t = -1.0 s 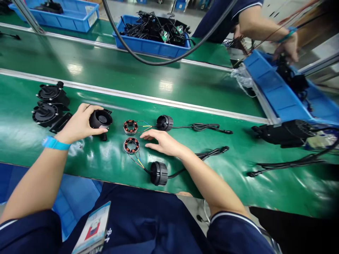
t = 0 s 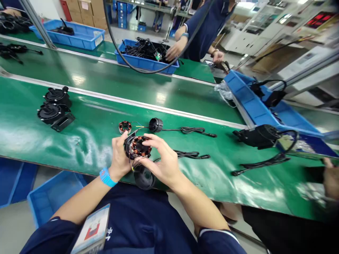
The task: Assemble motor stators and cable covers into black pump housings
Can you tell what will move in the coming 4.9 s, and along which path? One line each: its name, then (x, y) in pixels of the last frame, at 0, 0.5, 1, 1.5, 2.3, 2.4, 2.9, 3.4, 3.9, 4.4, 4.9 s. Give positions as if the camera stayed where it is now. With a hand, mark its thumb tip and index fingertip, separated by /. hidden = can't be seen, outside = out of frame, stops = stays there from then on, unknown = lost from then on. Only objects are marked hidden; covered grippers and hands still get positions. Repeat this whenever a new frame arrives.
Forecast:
black pump housing: (134, 147) (135, 146) (139, 147) (138, 145) (133, 146) (137, 150) (136, 154) (133, 148) (132, 154) (130, 156) (135, 155)
copper-wound stator ring: (141, 147) (139, 147) (141, 147) (140, 145) (135, 145) (137, 150) (136, 153) (133, 148) (132, 151) hidden hidden
black cover with cable: (144, 176) (140, 175) (141, 174) (140, 175) (172, 167) (177, 160) (167, 144) (160, 142) (145, 143) (136, 146) (137, 152)
left hand: (144, 159)/(126, 132) (145, 163)/(128, 130) (148, 163)/(131, 128) (149, 159)/(131, 127) (144, 152)/(136, 143) (146, 156)/(140, 152) (141, 160)/(135, 153) (134, 161)/(131, 155) (126, 159)/(134, 153) (126, 165)/(134, 161) (146, 167)/(143, 130)
right hand: (137, 160)/(142, 145) (136, 156)/(141, 140) (139, 159)/(143, 141) (135, 161)/(141, 140) (192, 199)/(172, 139) (199, 181)/(177, 130) (165, 138)/(158, 132) (156, 131)/(146, 130) (148, 146)/(142, 134) (137, 159)/(136, 135) (124, 167)/(130, 140)

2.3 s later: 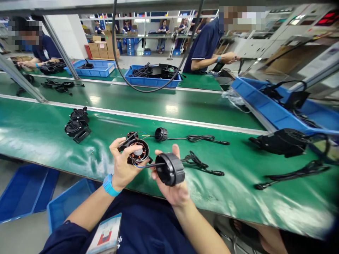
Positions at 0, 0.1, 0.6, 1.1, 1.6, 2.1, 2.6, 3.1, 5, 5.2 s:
black pump housing: (137, 152) (140, 156) (140, 162) (137, 157) (137, 163) (137, 164) (138, 163) (136, 162) hidden (332, 151)
copper-wound stator ring: (138, 152) (141, 156) (141, 160) (138, 156) (137, 158) hidden hidden hidden hidden hidden
black cover with cable: (170, 169) (173, 162) (168, 150) (160, 148) (147, 149) (139, 152) (140, 157) (143, 158) hidden outside
left hand: (147, 158)/(138, 149) (149, 162)/(143, 158) (146, 168)/(139, 160) (140, 168)/(136, 162) (131, 165)/(139, 160) (132, 171)/(139, 167) (148, 171)/(144, 138) (142, 165)/(148, 145) unknown
right hand: (188, 198)/(172, 145) (192, 179)/(175, 137) (165, 144)/(160, 141) (156, 138)/(149, 139) (150, 151)/(146, 142) (139, 163)/(140, 143) (129, 172)/(135, 148) (138, 163)/(140, 147) unknown

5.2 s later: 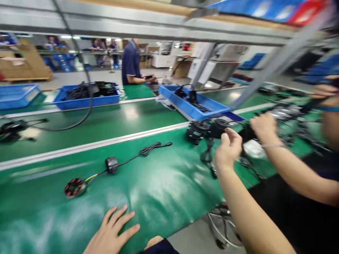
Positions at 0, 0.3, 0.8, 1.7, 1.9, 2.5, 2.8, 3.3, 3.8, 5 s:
black pump housing: outside outside outside (9, 253) (35, 239) (84, 208) (85, 207) (81, 203) (80, 203) (54, 205)
copper-wound stator ring: (75, 188) (75, 188) (75, 188) (81, 187) (86, 192) (86, 207) (87, 208) (80, 206) (77, 207) (47, 211)
black cover with cable: (111, 165) (111, 165) (114, 205) (106, 216) (108, 229) (96, 252) outside (89, 247) (83, 251) (95, 209)
left hand: outside/(139, 227) (105, 233)/(106, 206) unknown
right hand: (218, 133)/(219, 128) (126, 170)/(122, 159) (120, 203)/(118, 189) (84, 194)/(74, 180) (84, 205)/(78, 186) (78, 234)/(82, 198) (88, 231)/(78, 203) (79, 233)/(71, 197) (72, 249)/(75, 194) outside/(84, 228)

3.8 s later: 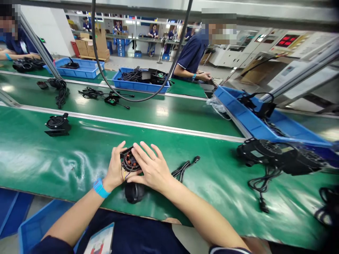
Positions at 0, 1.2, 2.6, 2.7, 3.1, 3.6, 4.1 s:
black pump housing: (130, 160) (121, 152) (132, 166) (131, 169) (130, 168) (132, 164) (133, 168)
copper-wound stator ring: (132, 161) (121, 152) (133, 165) hidden hidden hidden hidden
black cover with cable: (135, 190) (146, 169) (144, 152) (138, 156) (132, 160) (133, 159) (133, 164)
left hand: (140, 169)/(124, 142) (131, 156)/(117, 146) (124, 175)/(128, 169) (123, 176)/(128, 170) (118, 168)/(123, 165) (137, 169)/(140, 143) (137, 179)/(134, 159)
right hand: (127, 185)/(133, 151) (142, 209)/(132, 178) (153, 160)/(143, 155) (150, 162)/(140, 160) (145, 160)/(136, 167) (137, 178)/(130, 149) (132, 184)/(136, 143)

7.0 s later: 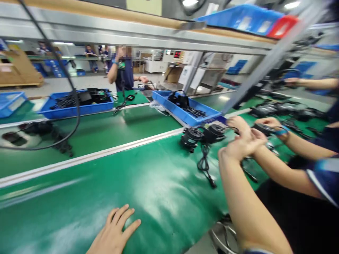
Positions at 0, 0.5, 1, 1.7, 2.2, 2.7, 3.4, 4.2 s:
pair of copper-wound stator rings: (15, 138) (15, 138) (15, 138) (15, 138) (15, 138) (74, 141) (55, 187) (56, 226)
pair of black covers with cables: (53, 134) (53, 134) (62, 131) (53, 159) (68, 167) (118, 154) (132, 162) (119, 184)
left hand: outside/(141, 221) (86, 179)/(85, 169) (82, 140)/(73, 137) (67, 157)/(60, 155) (42, 162)/(44, 156) (72, 154)/(82, 137) (61, 206)/(61, 184) outside

